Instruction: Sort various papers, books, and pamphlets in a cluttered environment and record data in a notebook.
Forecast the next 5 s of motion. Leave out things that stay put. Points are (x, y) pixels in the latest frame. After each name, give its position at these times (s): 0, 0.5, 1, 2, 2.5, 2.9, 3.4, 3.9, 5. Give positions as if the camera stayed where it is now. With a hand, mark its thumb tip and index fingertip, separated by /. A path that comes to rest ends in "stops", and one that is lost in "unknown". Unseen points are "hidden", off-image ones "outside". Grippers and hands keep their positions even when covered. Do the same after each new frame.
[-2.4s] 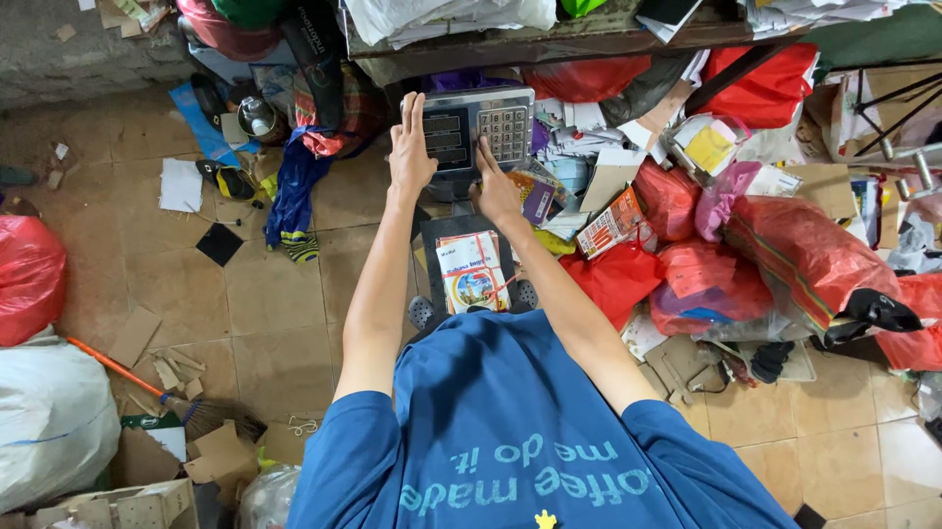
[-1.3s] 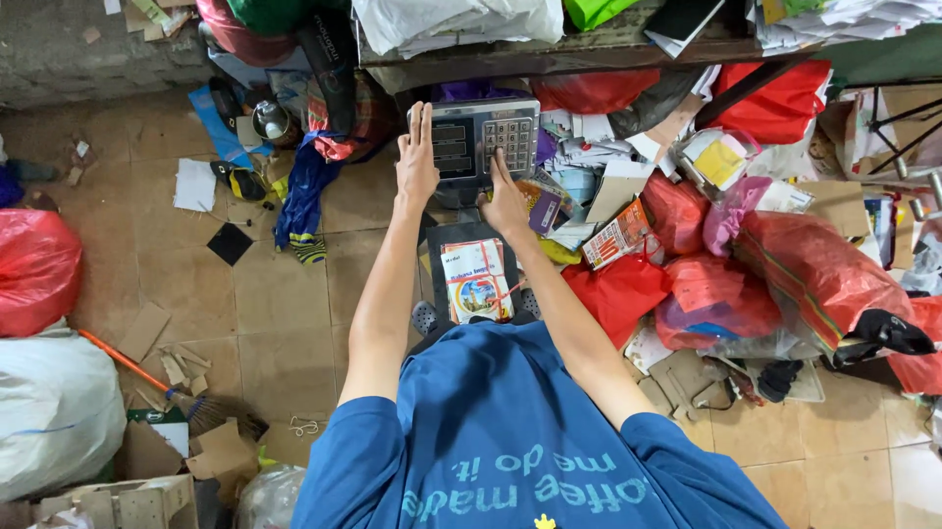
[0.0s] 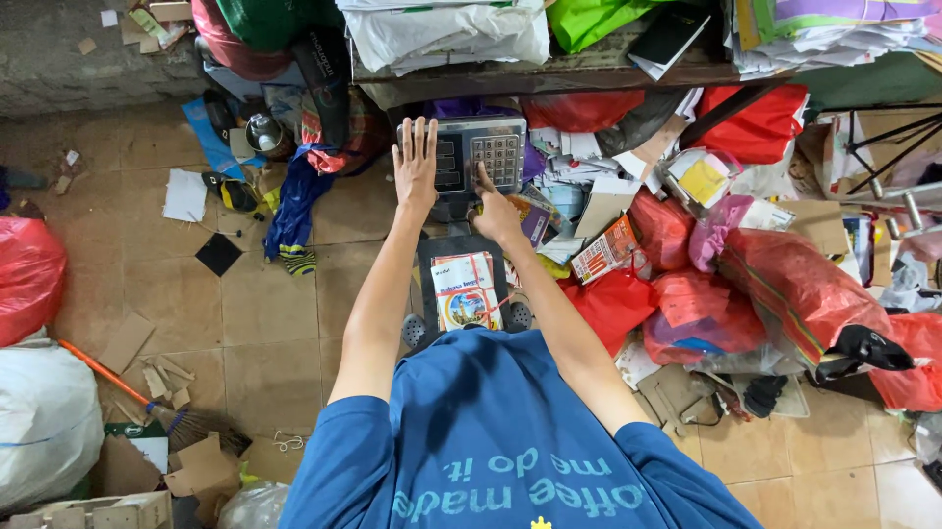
right hand: (472, 216)/(473, 187) (472, 207)/(480, 176) (465, 204)/(471, 169) (461, 207)/(468, 173) (472, 218)/(474, 168) (475, 220)/(466, 170) (483, 215)/(463, 168) (477, 210)/(474, 162) (476, 209)/(466, 161)

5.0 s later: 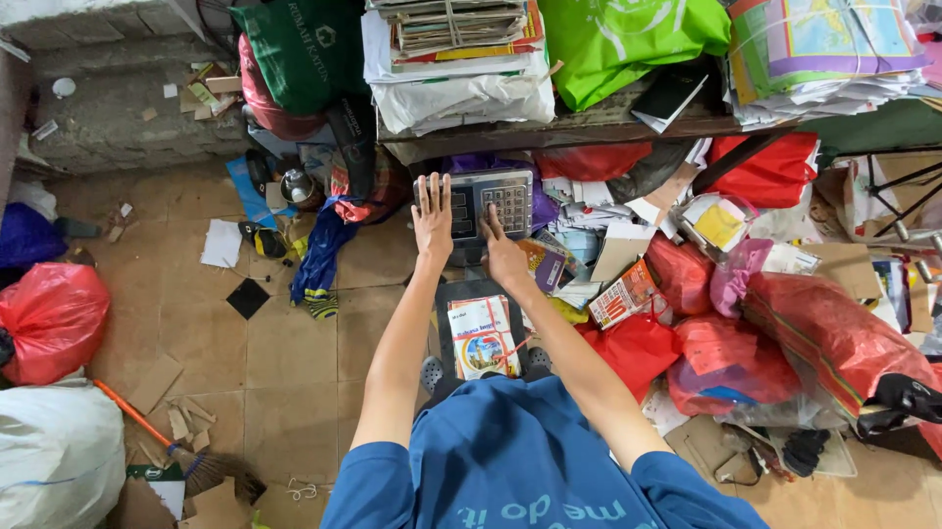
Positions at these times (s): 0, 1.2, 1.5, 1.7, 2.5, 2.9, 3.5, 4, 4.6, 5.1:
right hand: (490, 260)/(481, 216) (485, 262)/(488, 211) (481, 261)/(486, 212) (481, 266)/(483, 215) (493, 266)/(490, 217) (500, 258)/(495, 212) (503, 251)/(492, 207) (485, 239)/(485, 208) (494, 239)/(489, 209) (494, 240)/(497, 203)

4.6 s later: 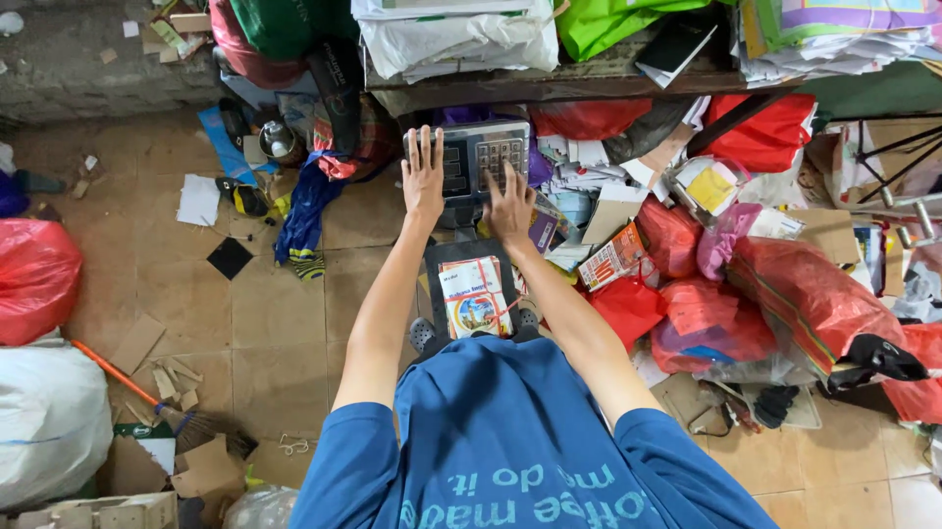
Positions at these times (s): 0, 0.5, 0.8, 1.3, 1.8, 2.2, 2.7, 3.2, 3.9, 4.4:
left hand: (426, 181)/(438, 127) (422, 175)/(431, 126) (418, 177)/(432, 123) (419, 173)/(433, 124) (417, 168)/(431, 121) (435, 182)/(442, 118) (442, 197)/(448, 129) (487, 195)/(475, 130) (588, 227)/(589, 195) (541, 265)/(534, 241)
right hand: (492, 200)/(488, 167) (492, 201)/(497, 161) (500, 216)/(496, 177) (495, 209)/(489, 178) (500, 207)/(495, 178) (499, 201)/(502, 170) (518, 251)/(527, 221) (591, 231)/(610, 207) (623, 89)/(629, 102) (629, 105)/(629, 103)

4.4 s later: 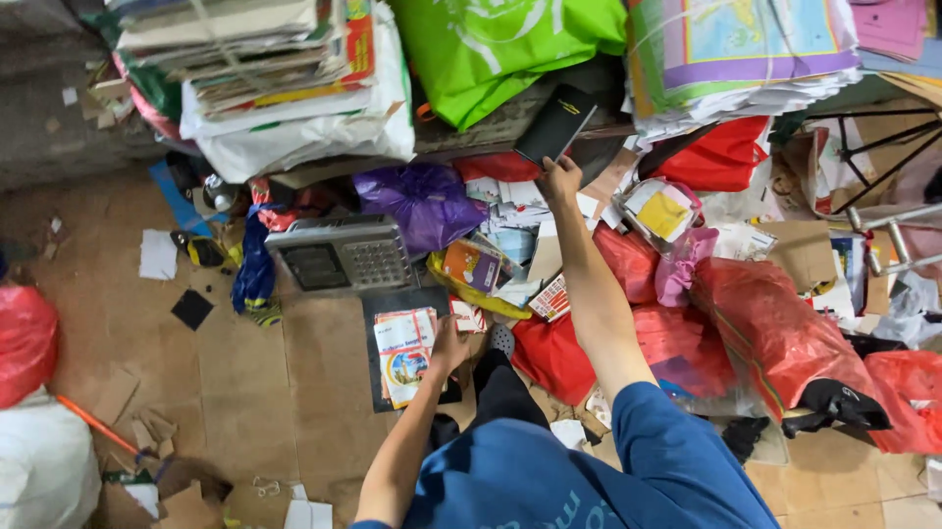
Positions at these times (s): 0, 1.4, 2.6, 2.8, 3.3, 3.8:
black notebook: (556, 125) (359, 398) (352, 396) (353, 395) (341, 401) (349, 385)
left hand: (469, 335)/(459, 311) (380, 387)/(371, 366) (375, 385)/(356, 354) (379, 387)/(358, 356) (367, 390)/(347, 359) (355, 384)/(350, 349)
right hand: (544, 157)/(546, 155) (405, 327)/(413, 288) (406, 319)/(417, 283) (409, 314)/(420, 277) (410, 335)/(423, 301) (370, 399)/(377, 361)

